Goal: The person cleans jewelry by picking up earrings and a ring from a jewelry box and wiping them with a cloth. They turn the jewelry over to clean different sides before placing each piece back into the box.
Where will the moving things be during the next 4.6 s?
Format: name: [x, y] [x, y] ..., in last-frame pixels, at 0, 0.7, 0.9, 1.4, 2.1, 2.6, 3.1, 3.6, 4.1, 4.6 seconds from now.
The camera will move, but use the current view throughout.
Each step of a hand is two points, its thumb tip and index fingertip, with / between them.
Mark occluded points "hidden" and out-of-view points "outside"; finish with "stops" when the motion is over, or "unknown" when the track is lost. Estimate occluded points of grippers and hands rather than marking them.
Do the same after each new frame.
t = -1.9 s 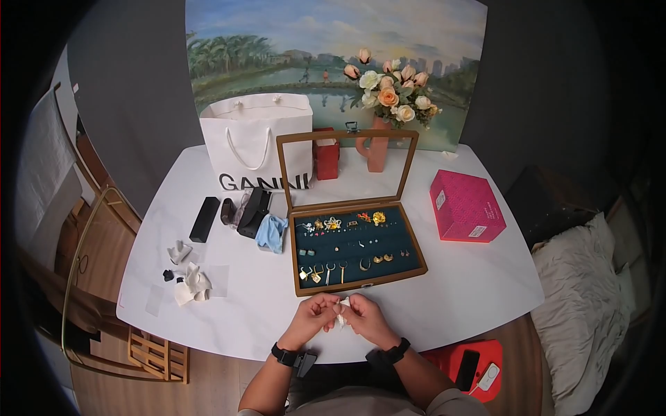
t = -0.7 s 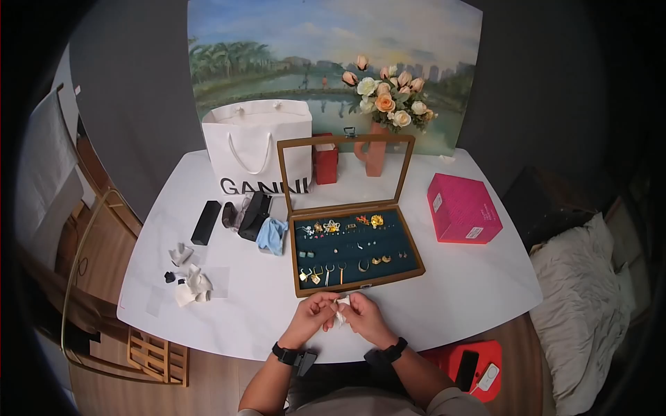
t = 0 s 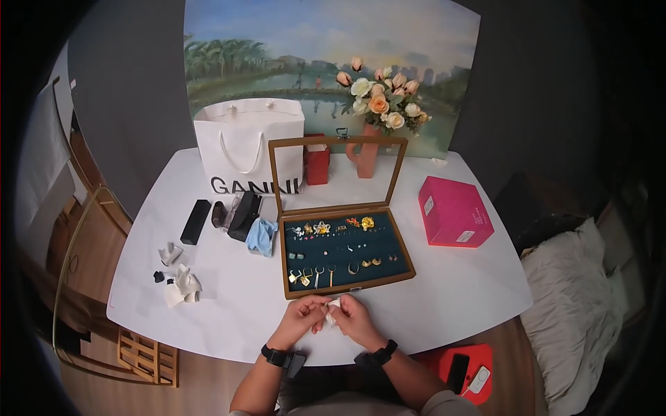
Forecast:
small white cloth: [332, 311] [334, 310] [335, 312] [354, 334] [361, 334] [354, 331] [367, 286] [420, 249] [407, 258] [403, 261]
gold earring: hidden hidden hidden hidden hidden [360, 319] [361, 275] [305, 253] [282, 252] [275, 250]
left hand: [324, 310]/[331, 302] [328, 313]/[334, 304] [330, 317]/[334, 306] [357, 346]/[358, 332] [367, 345]/[365, 325] [362, 329]/[359, 313] [365, 286]/[361, 268] [311, 258]/[302, 248] [287, 254]/[281, 247] [281, 253]/[274, 249]
right hand: [331, 309]/[335, 312] [333, 308]/[336, 298] [333, 311]/[335, 311] [354, 332]/[356, 336] [363, 329]/[363, 334] [363, 318]/[356, 326] [372, 279]/[363, 285] [429, 246]/[423, 241] [414, 252]/[408, 250] [410, 254]/[403, 249]

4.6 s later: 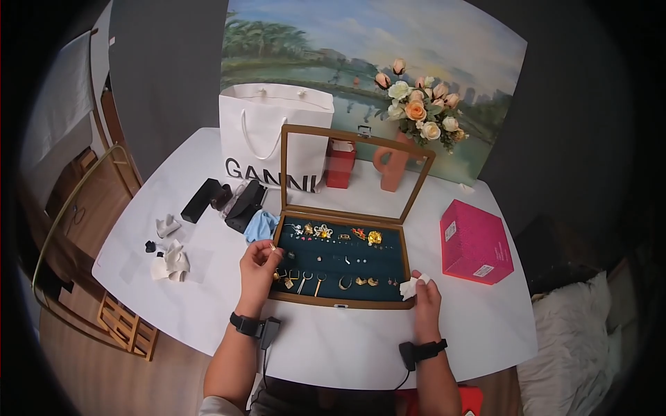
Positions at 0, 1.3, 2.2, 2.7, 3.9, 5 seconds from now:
small white cloth: [412, 287] [344, 301] stops
gold earring: [274, 246] [339, 287] [343, 295] [342, 295] [342, 292] [348, 296]
left hand: [279, 251]/[273, 245] [339, 295]/[342, 279] [342, 304]/[345, 288] stops
right hand: [422, 280]/[414, 274] [348, 296]/[334, 297] [349, 295]/[338, 296] [346, 297]/[336, 298] [343, 299]/[335, 301] [339, 300]/[333, 302]

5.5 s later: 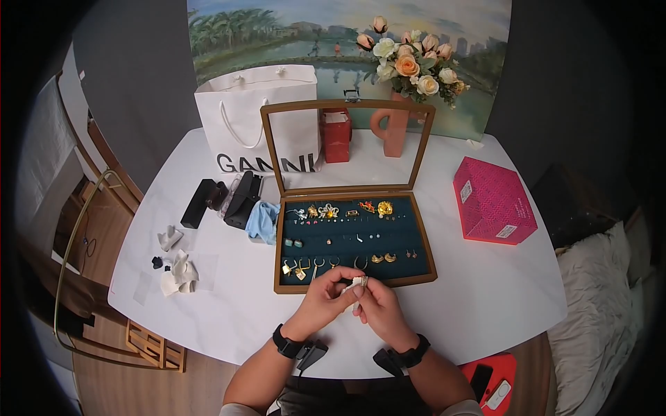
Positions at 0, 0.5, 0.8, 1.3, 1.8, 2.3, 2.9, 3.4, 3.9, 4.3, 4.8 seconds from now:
small white cloth: [356, 286] [356, 285] [356, 286] [356, 286] [356, 287] [356, 288] [357, 298] [359, 293] [357, 301] stops

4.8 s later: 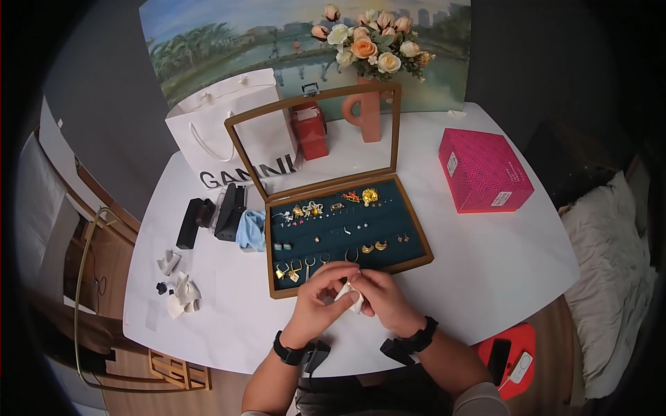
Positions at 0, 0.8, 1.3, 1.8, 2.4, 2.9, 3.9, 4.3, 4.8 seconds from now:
left hand: [355, 296]/[355, 271] [344, 283]/[351, 271] [341, 278]/[348, 268] [343, 276]/[347, 272] [343, 277]/[349, 273] stops

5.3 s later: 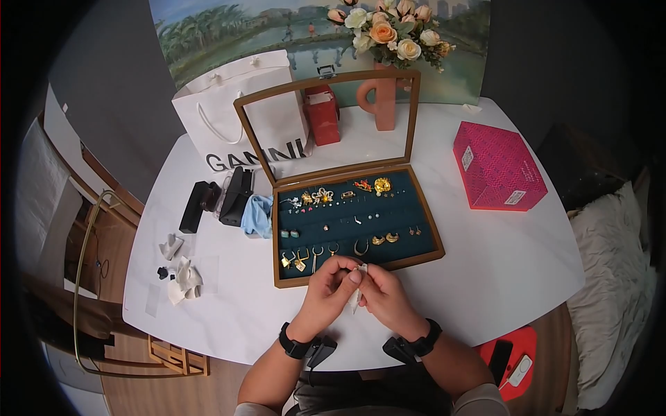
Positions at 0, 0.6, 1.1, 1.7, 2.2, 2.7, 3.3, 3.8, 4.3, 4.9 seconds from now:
small white cloth: [357, 292] [357, 292] [355, 293] [354, 292] [354, 288] [353, 294] [362, 296] [383, 289] stops
left hand: [357, 275]/[359, 270] [358, 275]/[359, 270] [351, 269]/[359, 268] [349, 267]/[360, 261] [345, 267]/[358, 266] [348, 269]/[359, 266] [364, 285]/[365, 272] [371, 284]/[374, 272] [377, 299]/[376, 281] [374, 297]/[378, 295]
right hand: [356, 275]/[352, 281] [356, 275]/[351, 280] [357, 273]/[354, 283] [356, 272]/[355, 284] [357, 269]/[354, 279] [354, 267]/[346, 276] [362, 276]/[355, 282] [390, 281]/[380, 285] [382, 285]/[375, 289] [386, 297]/[377, 292]

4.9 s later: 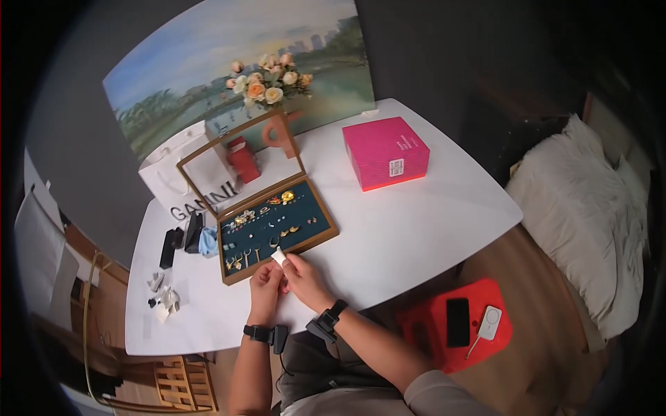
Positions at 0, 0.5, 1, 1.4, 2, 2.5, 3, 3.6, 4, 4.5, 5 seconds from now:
small white cloth: [279, 257] [292, 281] [299, 282] [298, 277] [293, 273] [277, 276] [273, 267] [276, 260] [274, 266] [274, 266] [271, 261]
left hand: [279, 266]/[285, 267] [289, 284]/[291, 280] [287, 288]/[293, 279] [284, 284]/[289, 281] [282, 278]/[289, 278] [269, 273]/[272, 283] [270, 271]/[273, 264] [270, 265]/[272, 258] [266, 264]/[271, 258] [255, 265]/[259, 260] [268, 269]/[269, 259]
right hand: [284, 262]/[281, 263] [296, 281]/[292, 273] [299, 280]/[302, 278] [297, 275]/[300, 275] [293, 272]/[296, 272] [276, 274]/[278, 274] [272, 264]/[273, 266] [276, 259]/[277, 260] [277, 264]/[277, 265] [274, 263]/[275, 268] [273, 255]/[275, 263]

